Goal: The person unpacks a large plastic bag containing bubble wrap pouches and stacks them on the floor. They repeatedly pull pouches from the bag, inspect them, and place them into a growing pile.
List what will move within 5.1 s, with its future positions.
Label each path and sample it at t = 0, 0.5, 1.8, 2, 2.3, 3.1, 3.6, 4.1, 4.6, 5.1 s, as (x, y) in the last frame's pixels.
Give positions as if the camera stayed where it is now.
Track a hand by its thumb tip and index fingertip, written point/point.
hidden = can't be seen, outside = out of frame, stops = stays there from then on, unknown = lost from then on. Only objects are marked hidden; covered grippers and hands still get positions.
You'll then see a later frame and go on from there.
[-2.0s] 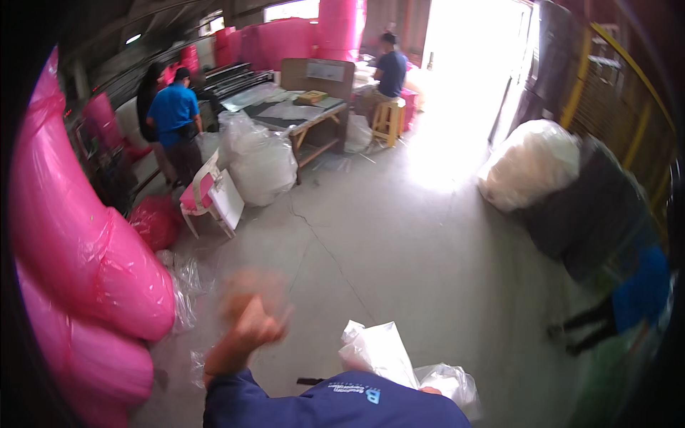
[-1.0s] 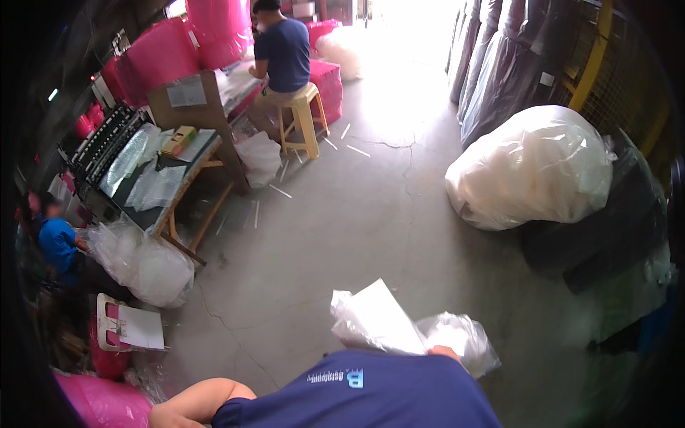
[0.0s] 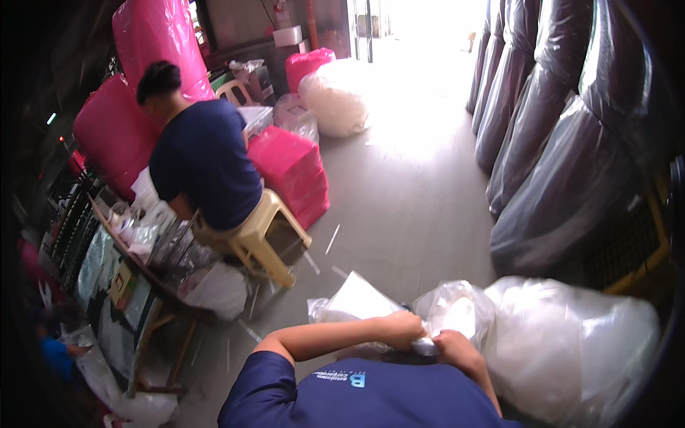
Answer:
bundle of folded clear plastic bags: (407, 316) (388, 205) (350, 38) (336, 21) (319, 48) (312, 54) stops
large round clear sack of white packing material: (337, 98) (337, 98) (337, 98) (337, 98) (337, 98) (340, 74) (339, 69) (370, 55) (383, 49) (369, 47)
left hand: (401, 348)/(414, 341) (400, 184)/(407, 183) (325, 133)/(321, 139) (316, 119)/(313, 124) (320, 113)/(316, 118) (342, 82)/(331, 87) (358, 28)/(358, 30) (365, 51)/(362, 47) (359, 45)/(359, 43) (350, 44)/(349, 43)
right hand: (435, 355)/(428, 348) (418, 196)/(415, 195) (342, 20)/(344, 19) (327, 15)/(327, 15) (319, 58)/(314, 53) (344, 17)/(343, 17) (351, 50)/(346, 47) (382, 19)/(386, 15) (381, 16)/(386, 13) (368, 12)/(372, 11)

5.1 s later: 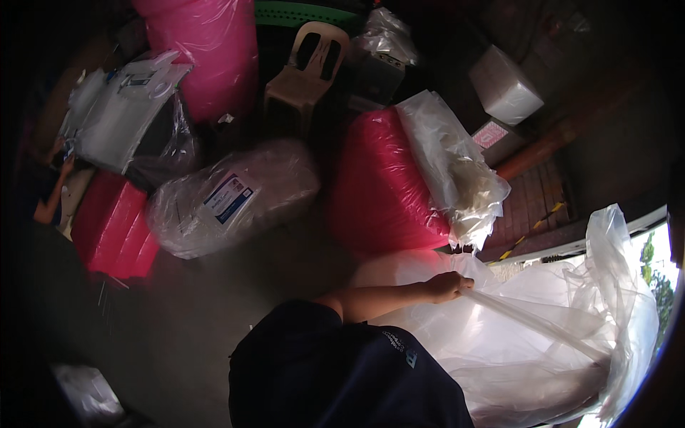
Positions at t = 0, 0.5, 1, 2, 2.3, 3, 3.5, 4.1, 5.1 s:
large round clear sack of white packing material: (487, 332) (462, 287) (403, 275) (407, 278) (401, 283) (405, 285) (405, 291) (347, 314) (282, 303)
clear bag of bubble pouches with blue label: (230, 198) (230, 198) (230, 198) (234, 209) (232, 216) (234, 262) (243, 324) (224, 351) (204, 355)
left hand: (459, 296)/(465, 291) (337, 299)/(327, 295) (230, 292)/(223, 299) (186, 279)/(184, 284) (191, 293)/(189, 299) (236, 360)/(237, 366) (301, 408)/(305, 412) (276, 366)/(271, 365) (281, 248)/(282, 232)
right hand: (604, 339)/(607, 346) (575, 275)/(576, 278) (395, 272)/(397, 268) (353, 304)/(359, 302) (360, 318)/(362, 313) (362, 327)/(361, 322) (369, 342)/(365, 334) (320, 350)/(319, 351) (607, 236)/(594, 158)

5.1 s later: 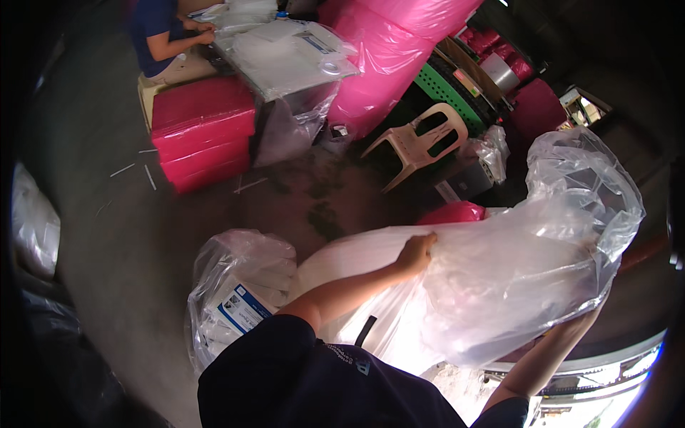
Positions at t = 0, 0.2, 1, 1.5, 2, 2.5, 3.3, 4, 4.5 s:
large round clear sack of white packing material: (439, 284) (418, 267) (349, 128) (299, 168) (308, 178) stops
large empty clear plastic bag: hidden hidden hidden hidden hidden hidden (494, 251) (487, 239) (513, 221)
left hand: (430, 254)/(438, 244) (393, 194)/(398, 188) (290, 139)/(288, 132) (309, 305)/(291, 312) (318, 316)/(314, 317) (262, 319)/(257, 322) (491, 267)/(488, 243) (480, 195)/(474, 197) (532, 150)/(525, 150)
right hand: (601, 261)/(601, 248) (582, 214)/(578, 201) (425, 28)/(420, 24) (355, 162)/(357, 149) (374, 156)/(388, 151) (505, 267)/(515, 263) (462, 301)/(459, 295) (478, 278)/(486, 269) (479, 267)/(489, 264)

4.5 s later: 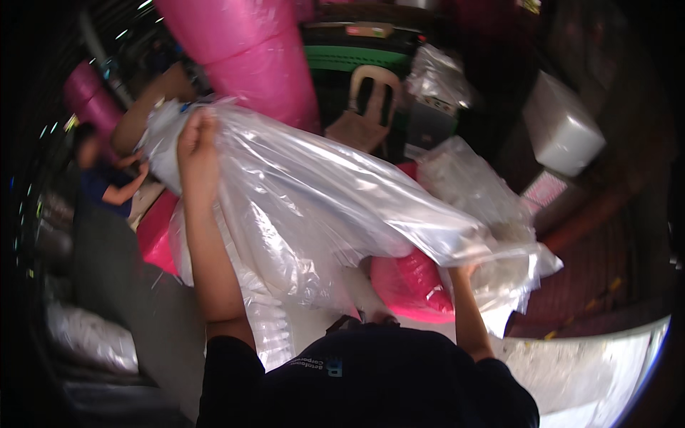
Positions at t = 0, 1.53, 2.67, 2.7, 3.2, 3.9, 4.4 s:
bundle of folded clear plastic bags: (487, 219) (437, 295) stops
large empty clear plastic bag: (316, 203) (261, 355) (282, 409) (282, 409) (268, 398) (231, 415) (219, 415)
left hand: (190, 128)/(201, 129) (266, 337)/(278, 333) (213, 395)/(221, 391) (216, 395)/(222, 392) (215, 414)/(211, 407) (173, 414)/(168, 414) (148, 397)/(143, 393)
right hand: (440, 243)/(457, 230) (281, 335)/(285, 336) (233, 398)/(225, 395) (232, 397)/(226, 394) (244, 364)/(236, 356) (250, 369)/(247, 369) (246, 378)/(244, 379)

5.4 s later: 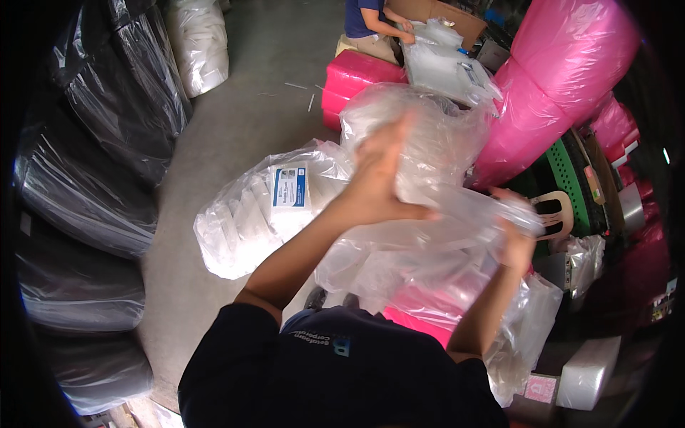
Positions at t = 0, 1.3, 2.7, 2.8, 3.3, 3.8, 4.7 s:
large empty clear plastic bag: (428, 246) (397, 259) (390, 262) (392, 265) (336, 219) (289, 199) (313, 171)
left hand: (428, 240)/(432, 167) (402, 188)/(403, 197) (386, 247)/(354, 232) (390, 250)/(356, 232) (281, 120)/(294, 128) (108, 73)/(121, 64) (59, 97)/(62, 96)
right hand: (495, 220)/(511, 199) (410, 200)/(411, 196) (412, 186)/(416, 185) (417, 189)/(421, 188) (374, 244)/(386, 189) (419, 196)/(416, 192) (489, 142)/(481, 145)

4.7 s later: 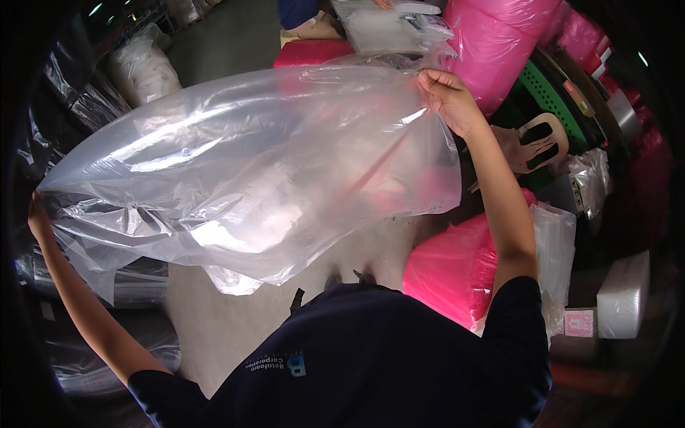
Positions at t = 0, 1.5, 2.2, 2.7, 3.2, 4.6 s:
large empty clear plastic bag: (257, 171) (309, 175) (327, 129) (342, 144) (403, 203) (386, 188)
left hand: (36, 191)/(38, 189) (80, 120)/(82, 119) outside (193, 30)/(205, 35) (462, 171)/(450, 165) (339, 210)/(343, 215)
right hand: (419, 77)/(412, 84) (447, 33)/(436, 38) (427, 176)/(444, 142) (490, 164)/(498, 159) (456, 170)/(466, 169) (408, 143)/(407, 146)

